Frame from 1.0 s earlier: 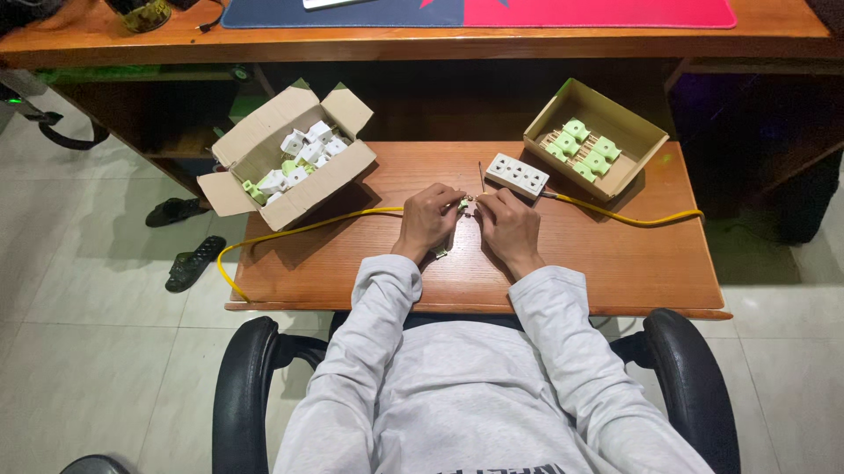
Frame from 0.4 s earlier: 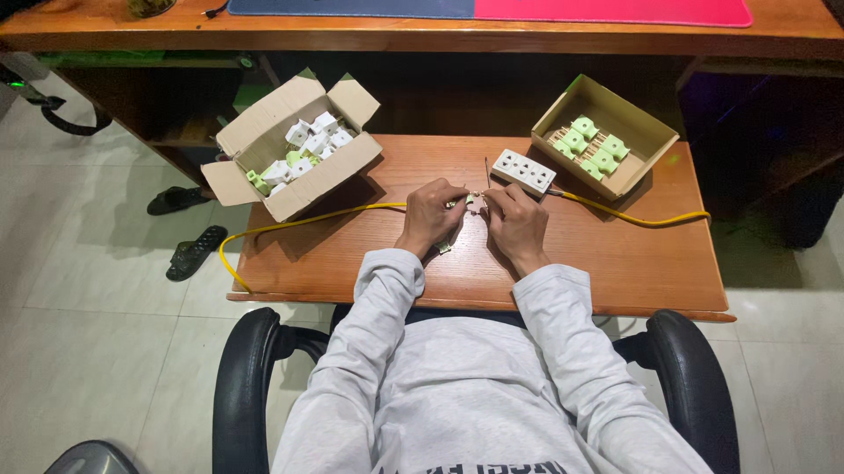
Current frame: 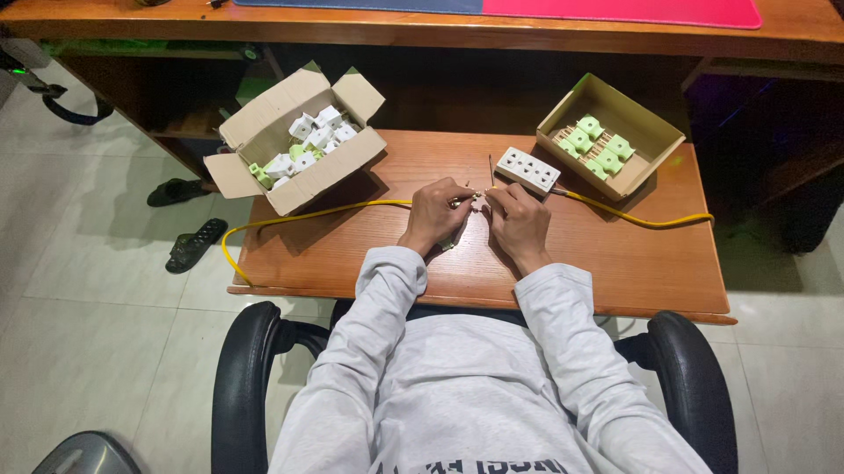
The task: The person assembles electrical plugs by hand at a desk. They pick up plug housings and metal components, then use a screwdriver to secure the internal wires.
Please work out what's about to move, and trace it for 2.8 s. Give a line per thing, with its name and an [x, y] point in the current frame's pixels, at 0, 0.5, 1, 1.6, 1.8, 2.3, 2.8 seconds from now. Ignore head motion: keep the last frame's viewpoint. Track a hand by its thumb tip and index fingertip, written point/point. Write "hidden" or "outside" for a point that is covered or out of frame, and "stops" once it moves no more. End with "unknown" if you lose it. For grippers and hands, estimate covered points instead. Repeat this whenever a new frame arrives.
left hand: [471, 201]/[474, 193] [475, 204]/[477, 194] [474, 198]/[473, 190] [458, 187]/[454, 183] stops
right hand: [487, 195]/[485, 198] [487, 197]/[485, 198] [490, 200]/[493, 193] [508, 187]/[505, 182] [507, 190]/[501, 185] [499, 188]/[499, 181] [503, 200]/[504, 186]

